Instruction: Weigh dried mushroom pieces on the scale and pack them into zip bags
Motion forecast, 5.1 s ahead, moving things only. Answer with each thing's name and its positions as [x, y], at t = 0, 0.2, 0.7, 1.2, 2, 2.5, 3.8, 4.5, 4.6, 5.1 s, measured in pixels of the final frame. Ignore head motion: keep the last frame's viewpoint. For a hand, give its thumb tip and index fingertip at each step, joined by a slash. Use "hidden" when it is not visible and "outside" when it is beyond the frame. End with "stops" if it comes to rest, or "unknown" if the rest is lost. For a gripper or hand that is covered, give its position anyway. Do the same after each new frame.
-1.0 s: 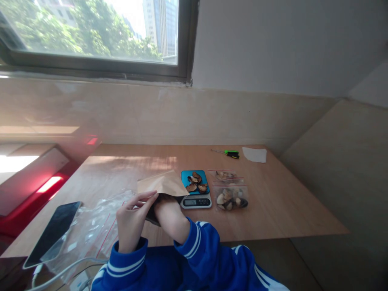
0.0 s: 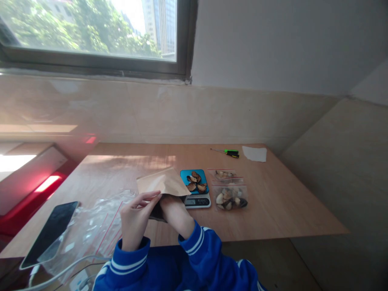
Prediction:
brown kraft paper pouch: [162, 186] [163, 185] [163, 183] [162, 183] [159, 182] [160, 178] stops
clear zip bag with red seal: hidden hidden hidden hidden hidden hidden [100, 221] [167, 201] [166, 205] [164, 212]
left hand: [160, 196]/[158, 193] [160, 196]/[158, 193] [159, 193]/[157, 190] [160, 195]/[157, 191] [149, 192]/[149, 189] [153, 202]/[155, 196] [100, 225]/[100, 228] [150, 210]/[148, 204] [146, 210]/[148, 204] [155, 207]/[155, 203]
right hand: [159, 203]/[154, 195] [161, 203]/[156, 192] [161, 201]/[159, 194] [154, 195]/[150, 190] [209, 173]/[206, 174] [207, 176]/[202, 176] [221, 191]/[214, 190] [184, 200]/[182, 196] [185, 200]/[183, 196] [201, 189]/[201, 180]

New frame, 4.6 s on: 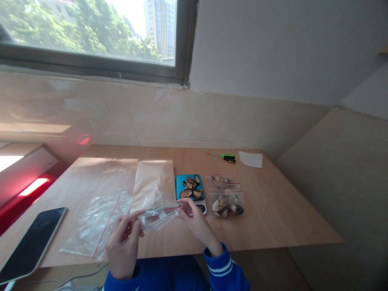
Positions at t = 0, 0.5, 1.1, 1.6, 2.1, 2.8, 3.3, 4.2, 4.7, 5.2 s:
clear zip bag with red seal: [160, 213] [157, 220] [166, 220] [163, 222] [168, 217] [165, 209] [164, 214] [175, 235] [193, 225] [188, 237]
bunch of dried mushroom slices: [197, 193] [199, 192] [190, 203] [162, 227] [166, 223] [164, 215] [164, 220] hidden hidden hidden
bunch of dried mushroom pieces: [190, 184] [190, 184] [190, 184] [189, 184] [199, 180] [170, 204] [170, 209] hidden hidden hidden
left hand: [138, 219]/[140, 212] [147, 215]/[148, 210] [156, 213]/[156, 209] [154, 213]/[156, 211] [159, 208]/[160, 207] [153, 204]/[156, 200] [153, 208]/[156, 203] [168, 213]/[174, 216] [178, 233]/[178, 221] [165, 221]/[163, 227]
right hand: [180, 207]/[178, 202] [197, 195]/[197, 186] [185, 207]/[183, 197] [186, 187]/[187, 177] [195, 177]/[194, 177] [189, 188]/[182, 184] [189, 194]/[186, 192] [186, 206]/[177, 203] [213, 196]/[210, 206] [214, 209]/[210, 222]

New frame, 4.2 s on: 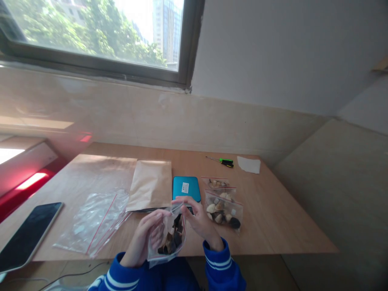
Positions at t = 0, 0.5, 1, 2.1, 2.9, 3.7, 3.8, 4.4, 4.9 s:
clear zip bag with red seal: [168, 234] [187, 226] [181, 238] [182, 241] [178, 227] [177, 230] [175, 231] [168, 228] [164, 227]
left hand: [163, 212]/[169, 216] [171, 233]/[172, 222] [159, 220]/[157, 226] [177, 229]/[178, 231] [173, 222]/[173, 222] [167, 220]/[167, 217] [167, 220]/[167, 217] [157, 217]/[158, 218] [155, 215]/[156, 217]
right hand: [180, 206]/[172, 203] [208, 198]/[205, 208] [208, 211]/[204, 225] [182, 232]/[183, 232] [175, 214]/[176, 220] [174, 214]/[175, 224] [171, 218]/[172, 223] [167, 216]/[168, 220] [166, 215]/[164, 220]

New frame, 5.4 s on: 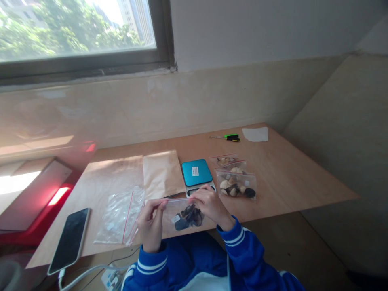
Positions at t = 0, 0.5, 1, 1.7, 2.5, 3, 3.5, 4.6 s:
clear zip bag with red seal: [181, 216] [183, 208] [237, 191] [234, 173] stops
left hand: [164, 202]/[165, 204] [161, 200]/[165, 208] [167, 200]/[165, 192] [156, 187]/[157, 180] [169, 189]/[169, 183] [167, 190]/[167, 184] [161, 180]/[161, 177] [163, 182]/[163, 178]
right hand: [188, 199]/[188, 205] [201, 196]/[200, 202] [252, 180]/[248, 180] [226, 178]/[233, 168] [170, 185]/[162, 180] [168, 192]/[164, 188] [183, 188]/[180, 185] [178, 192]/[167, 192]

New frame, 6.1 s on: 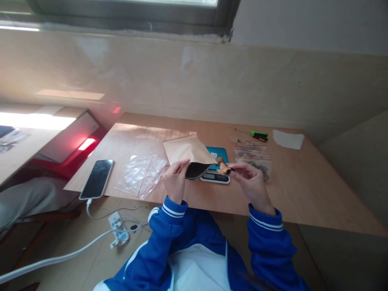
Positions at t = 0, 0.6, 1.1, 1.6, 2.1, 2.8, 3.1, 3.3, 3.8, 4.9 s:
brown kraft paper pouch: [189, 154] [182, 154] [182, 155] [182, 155] [182, 155] [184, 146] [187, 149] [187, 150] [189, 152] [184, 148]
few brown mushroom pieces: [223, 167] [217, 154] [209, 156] [212, 154] stops
left hand: [188, 164]/[189, 161] [176, 182]/[178, 175] [186, 257]/[197, 259] [185, 240]/[195, 243] [174, 181]/[176, 170] [176, 156]/[179, 152] [179, 158]/[182, 154] [181, 159]/[184, 156] [182, 159]/[184, 156] [174, 164]/[175, 162]
right hand: [227, 171]/[226, 166] [219, 152]/[219, 151] [211, 152]/[209, 151] [219, 147]/[219, 145] [221, 177]/[215, 175] [185, 173]/[176, 163] [185, 161]/[181, 154] [182, 160]/[179, 157] [182, 154]/[176, 146] [213, 166]/[209, 161]

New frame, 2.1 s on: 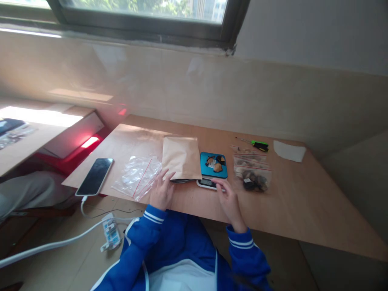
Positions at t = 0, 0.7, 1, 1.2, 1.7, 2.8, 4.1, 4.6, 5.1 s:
brown kraft paper pouch: [181, 158] [184, 149] [186, 153] [185, 153] [187, 155] [183, 151] [185, 150] [185, 150] [181, 150]
clear zip bag with red seal: hidden hidden hidden hidden hidden hidden [190, 179] [169, 181] [168, 185]
left hand: [170, 185]/[174, 173] [174, 159]/[178, 155] [177, 161]/[180, 157] [179, 162]/[182, 159] [180, 162]/[182, 159] [172, 166]/[173, 165] [180, 188]/[178, 187] [161, 183]/[156, 184] [161, 184]/[156, 186]
right hand: [218, 184]/[212, 181] [182, 176]/[174, 166] [183, 165]/[180, 157] [180, 163]/[178, 160] [181, 157]/[176, 149] [211, 172]/[207, 166] [201, 179]/[197, 186] [197, 187]/[195, 176] [176, 180]/[174, 168]

